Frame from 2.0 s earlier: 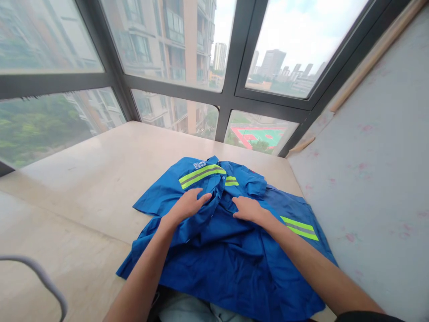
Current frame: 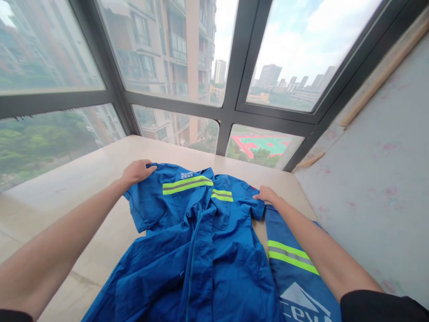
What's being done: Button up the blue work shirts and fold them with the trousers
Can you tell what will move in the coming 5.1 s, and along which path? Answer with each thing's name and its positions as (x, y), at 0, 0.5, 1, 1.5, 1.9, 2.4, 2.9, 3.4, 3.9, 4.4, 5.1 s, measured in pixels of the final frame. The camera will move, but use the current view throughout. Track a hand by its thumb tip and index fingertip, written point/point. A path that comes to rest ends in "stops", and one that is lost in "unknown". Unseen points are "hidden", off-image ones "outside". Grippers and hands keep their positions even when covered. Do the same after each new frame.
blue short-sleeved work shirt with reflective stripes: (200, 237) (203, 228) (205, 229) (204, 229) (206, 226) (205, 227) (203, 230) (201, 233) (203, 231) (203, 233) (200, 231)
left hand: (157, 168)/(154, 167) (133, 166)/(133, 163) (179, 193)/(175, 187) (196, 234)/(187, 218) (140, 280)/(132, 250) (119, 266)/(120, 260) (104, 288)/(104, 276) (165, 313)/(172, 285) (188, 313)/(194, 299) outside/(204, 294) outside
right hand: (255, 196)/(259, 191) (275, 165)/(277, 161) (243, 196)/(240, 190) (223, 229)/(224, 211) (226, 225)/(226, 210) (215, 301)/(220, 250) (220, 293)/(223, 252) outside/(212, 297) outside/(210, 306) (225, 320)/(205, 303) (215, 196)/(216, 193)

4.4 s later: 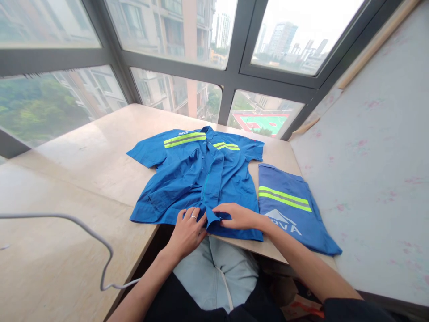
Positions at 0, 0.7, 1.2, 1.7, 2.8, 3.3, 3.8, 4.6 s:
left hand: (204, 227)/(209, 213) (211, 229)/(211, 236) (197, 214)/(199, 213) (172, 201)/(169, 192) (167, 209)/(174, 195) (194, 217)/(198, 212) (191, 213)/(186, 215) (201, 209)/(190, 204)
right hand: (223, 222)/(210, 215) (217, 156)/(218, 154) (213, 154)/(213, 157) (216, 199)/(217, 186) (202, 205)/(199, 202) (213, 197)/(211, 194) (220, 195)/(218, 192) (214, 213)/(209, 211)

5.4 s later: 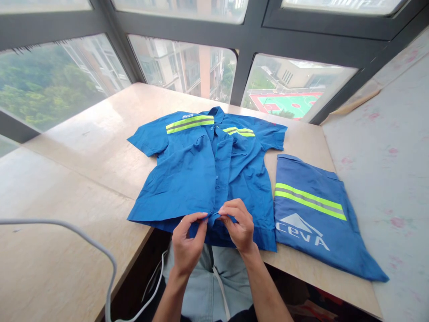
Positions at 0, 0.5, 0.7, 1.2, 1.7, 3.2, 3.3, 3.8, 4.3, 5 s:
left hand: (205, 222)/(205, 215) (203, 220)/(206, 214) (200, 219)/(206, 213) (206, 216)/(202, 202) (206, 218)/(202, 204) (211, 207)/(215, 194) (213, 206)/(217, 192) (214, 206)/(221, 197) (216, 204)/(221, 194) (221, 197)/(220, 191)
right hand: (220, 215)/(219, 214) (216, 212)/(215, 212) (216, 214)/(214, 212) (216, 215)/(213, 214) (217, 220)/(212, 218) (219, 211)/(218, 198) (221, 210)/(220, 197) (217, 210)/(219, 196) (219, 207)/(220, 198) (220, 201)/(221, 200)

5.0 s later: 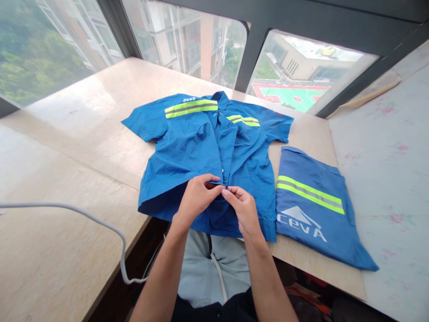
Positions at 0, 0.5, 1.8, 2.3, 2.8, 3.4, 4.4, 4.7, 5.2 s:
left hand: (223, 187)/(222, 181) (223, 190)/(220, 182) (213, 202)/(215, 206) (213, 205)/(215, 207) (212, 207)/(215, 208) (214, 208)/(217, 206) (217, 206)/(221, 204) (217, 208)/(221, 206) (217, 213)/(222, 208)
right hand: (223, 191)/(223, 190) (222, 200)/(223, 190) (220, 199)/(217, 196) (223, 198)/(219, 197) (218, 201)/(214, 193) (219, 198)/(218, 189) (223, 197)/(220, 189) (219, 201)/(217, 191) (221, 199)/(219, 201)

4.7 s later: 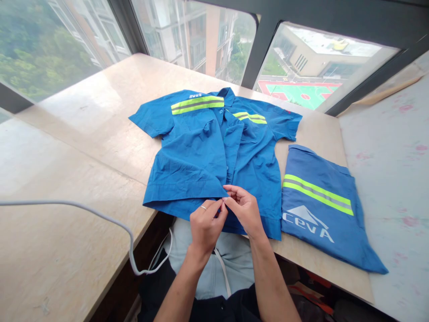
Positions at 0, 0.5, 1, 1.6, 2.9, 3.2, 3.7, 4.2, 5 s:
left hand: (222, 204)/(226, 202) (223, 209)/(228, 205) (223, 204)/(226, 202) (225, 201)/(223, 198) (220, 201)/(223, 202) (219, 207)/(223, 206) (215, 199)/(213, 209) (212, 195)/(211, 219) (197, 196)/(190, 213)
right hand: (225, 197)/(222, 188) (226, 195)/(224, 197) (225, 196)/(222, 198) (227, 194)/(226, 200) (225, 198)/(224, 201) (222, 201)/(222, 201) (222, 208)/(217, 201) (233, 204)/(229, 193) (246, 212)/(242, 203)

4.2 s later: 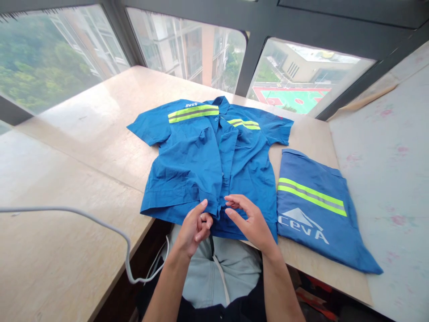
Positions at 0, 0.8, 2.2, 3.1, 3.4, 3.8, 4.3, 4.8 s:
blue short-sleeved work shirt with reflective stripes: (218, 161) (218, 163) (215, 165) (210, 168) (214, 167) (217, 167) (217, 167) (219, 171)
left hand: (208, 201)/(207, 225) (193, 202)/(187, 219) (152, 206)/(151, 213) (128, 207)/(104, 209) (184, 213)/(181, 198) (193, 216)/(201, 204) (183, 223)/(191, 219) (195, 201)/(201, 193)
right hand: (228, 209)/(224, 198) (242, 217)/(238, 208) (248, 229)/(242, 223) (273, 232)/(263, 229) (281, 243)/(275, 245) (274, 236)/(267, 235) (270, 240)/(257, 234) (276, 250)/(268, 245)

